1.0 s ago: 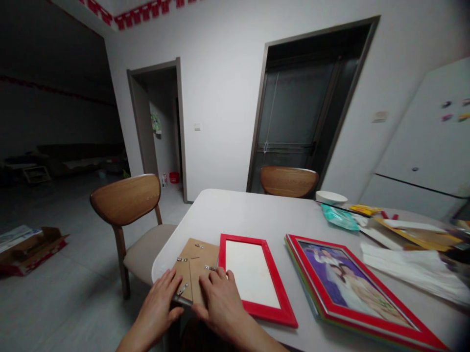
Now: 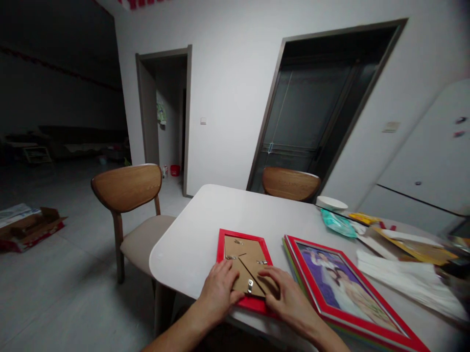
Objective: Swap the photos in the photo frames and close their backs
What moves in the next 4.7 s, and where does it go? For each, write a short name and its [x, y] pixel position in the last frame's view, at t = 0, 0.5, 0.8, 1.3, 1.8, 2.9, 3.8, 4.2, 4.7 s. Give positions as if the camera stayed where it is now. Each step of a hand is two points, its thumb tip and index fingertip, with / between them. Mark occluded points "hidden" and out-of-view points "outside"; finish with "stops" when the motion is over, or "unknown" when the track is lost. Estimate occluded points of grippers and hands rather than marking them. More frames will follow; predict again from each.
red photo frame (red-dress couple): [248, 268] [245, 268] [245, 266] [243, 267] [244, 270] [245, 273] [247, 279] stops
brown backing board with stand: [247, 264] [247, 267] [247, 263] [242, 268] [242, 268] [242, 268] [242, 268] [242, 268] [237, 270]
left hand: [243, 296]/[241, 276] [244, 313]/[238, 288] [238, 313]/[234, 295] [236, 315]/[233, 297] [235, 318]/[232, 295] [234, 327]/[232, 302] [236, 334]/[234, 304] [236, 337]/[234, 309] [238, 322]/[240, 297]
right hand: [273, 296]/[259, 276] [259, 294]/[250, 282] [247, 301]/[237, 291] [250, 299]/[242, 283] [259, 273]/[256, 274] [244, 270]/[238, 262] [230, 258]/[230, 262] [240, 246]/[241, 249] [270, 245]/[267, 242]

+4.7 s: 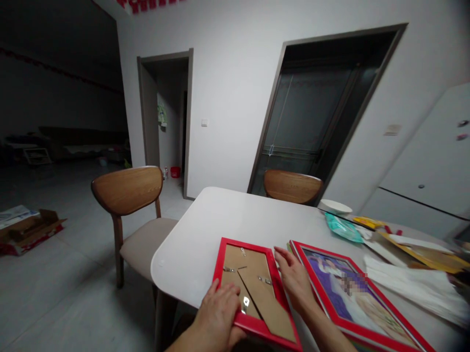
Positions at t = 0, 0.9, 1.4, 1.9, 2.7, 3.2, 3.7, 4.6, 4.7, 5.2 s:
red photo frame (red-dress couple): [251, 286] [363, 281] [347, 285] [253, 230] [258, 229] [258, 229] [258, 229] [294, 264] [306, 269] [369, 302]
brown backing board with stand: [250, 285] hidden hidden hidden hidden hidden hidden [272, 260] [289, 268] [364, 301]
photo of couple in red dress and dark suit: hidden [364, 280] [346, 283] [254, 229] [259, 226] [259, 226] [259, 226] hidden hidden hidden
red photo frame with purple photo: [354, 293] [354, 293] [345, 321] [252, 252] [252, 230] stops
lime green photo frame: [313, 296] [313, 296] [296, 266] [252, 258] [253, 254] stops
left hand: [246, 335]/[247, 307] [344, 316]/[329, 283] [321, 327]/[305, 279] [230, 252]/[231, 233] [286, 224]/[256, 180] [245, 211]/[253, 234] [242, 209]/[256, 232] [294, 289]/[292, 259] [312, 308]/[313, 270] outside
right hand: [277, 251]/[273, 247] [388, 278]/[376, 263] [381, 304]/[362, 292] [271, 238]/[266, 234] [287, 220]/[298, 183] [287, 221]/[279, 236] [279, 211]/[276, 236] [287, 245]/[289, 234] [303, 253]/[307, 237] [384, 294]/[370, 267]

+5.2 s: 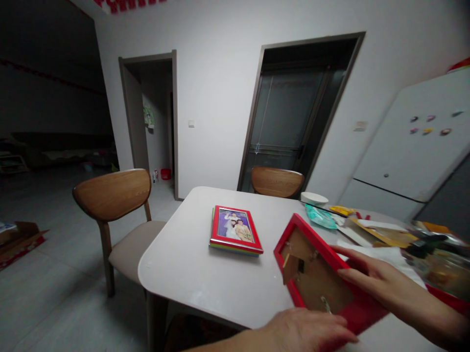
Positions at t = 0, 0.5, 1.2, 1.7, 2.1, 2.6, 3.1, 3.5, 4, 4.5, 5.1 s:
red photo frame (red-dress couple): [327, 279] [272, 303] [247, 303] [245, 298] [244, 298] [242, 295] [240, 293] [240, 295] [241, 296] [250, 300] [248, 296]
brown backing board with stand: [321, 278] [272, 300] [247, 301] [241, 295] [241, 295] [241, 295] [241, 295] [241, 295] [239, 291] [234, 283] [194, 274]
left hand: outside/[361, 344] outside/[270, 311] [232, 309]/[232, 281] [216, 294]/[219, 268] [214, 292]/[218, 267] [214, 295]/[217, 269] [214, 295]/[219, 268] [214, 295]/[218, 268] [217, 296]/[219, 268] [219, 270]/[220, 272] [181, 257]/[182, 258]
right hand: [340, 271]/[330, 249] [311, 321]/[293, 295] [275, 297]/[267, 290] [263, 287]/[260, 289] [266, 289]/[260, 288] [257, 279]/[252, 269] [232, 257]/[229, 257] [247, 320]/[235, 308] [244, 301]/[239, 284] [243, 286]/[236, 273] [272, 290]/[270, 273]

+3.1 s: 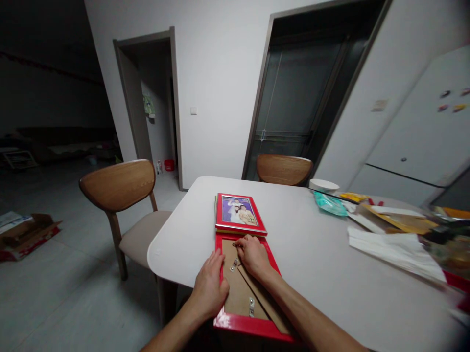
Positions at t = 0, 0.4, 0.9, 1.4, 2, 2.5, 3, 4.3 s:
red photo frame (red-dress couple): [248, 279] [247, 281] [249, 282] [258, 286] [255, 281] [274, 280] [277, 281] [274, 284]
brown backing board with stand: [245, 280] [245, 280] [247, 277] [242, 270] [201, 262] [205, 275] [201, 271] [201, 271]
photo of couple in red dress and dark suit: hidden hidden hidden [267, 247] [267, 247] [274, 280] [265, 265] [234, 258]
left hand: [221, 281]/[225, 255] [222, 280]/[224, 255] [224, 281]/[226, 255] [226, 258]/[227, 259] [188, 245]/[188, 246] [198, 265]/[195, 244] [267, 307]/[274, 271] [225, 285]/[236, 262]
right hand: [239, 245]/[236, 244] [256, 304]/[243, 293] [252, 286]/[247, 270] [251, 273]/[244, 260] [279, 275]/[277, 260] [301, 267]/[303, 251] [297, 265]/[299, 247] [253, 254]/[245, 245]

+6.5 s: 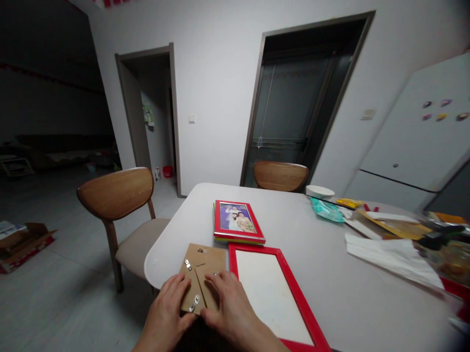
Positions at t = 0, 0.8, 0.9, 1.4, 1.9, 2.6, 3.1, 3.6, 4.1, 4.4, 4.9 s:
brown backing board with stand: [202, 279] [266, 292] stops
left hand: [186, 311]/[191, 282] [257, 334]/[256, 312] [260, 342]/[256, 311] outside/[252, 329] outside/[253, 324] outside/[251, 331] outside/[251, 331] outside/[248, 331] outside/[249, 331] outside/[248, 330] outside/[247, 330]
right hand: [207, 312]/[206, 280] [285, 316]/[271, 295] [281, 313]/[270, 294] [285, 281]/[279, 279] [288, 286]/[279, 283] [292, 300]/[284, 289] [272, 326]/[267, 330] [247, 275]/[241, 275] [240, 280]/[242, 288] [246, 268]/[243, 269] [250, 251]/[253, 255]

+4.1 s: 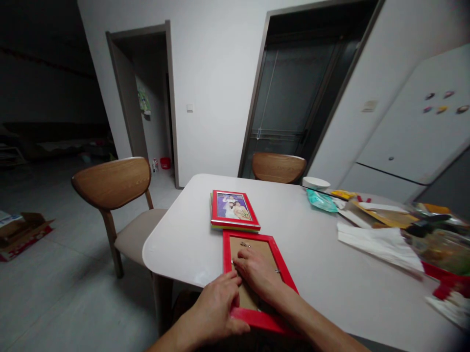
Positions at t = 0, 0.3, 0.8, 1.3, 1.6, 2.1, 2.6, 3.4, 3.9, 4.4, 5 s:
red photo frame (red-dress couple): [257, 277] [258, 276] [259, 278] [259, 277] [282, 274] [257, 270] [248, 276] [323, 268] [327, 263] stops
brown backing board with stand: [257, 272] [257, 272] [257, 272] [258, 275] [275, 272] hidden hidden hidden hidden hidden hidden
photo of couple in red dress and dark suit: hidden hidden hidden hidden hidden [260, 268] [249, 274] [324, 266] [332, 261] stops
red photo frame with purple photo: [234, 208] [234, 208] [234, 208] [234, 208] [234, 208] [234, 208] [234, 208] [234, 208] [237, 206] [274, 226] [260, 272]
left hand: [247, 333]/[243, 309] [247, 335]/[242, 308] [244, 339]/[240, 308] [268, 347]/[265, 304] [276, 343]/[263, 290] [238, 302]/[224, 261] [229, 304]/[223, 262] [322, 312]/[305, 272] [228, 230]/[226, 215] [261, 254]/[252, 232] [233, 271]/[224, 239]
right hand: [235, 264]/[237, 271] [241, 253]/[238, 254] [246, 237]/[248, 241] [289, 248]/[279, 245] [293, 256]/[277, 240] [255, 273]/[251, 259] [267, 281]/[266, 267] [344, 266]/[336, 259] unknown

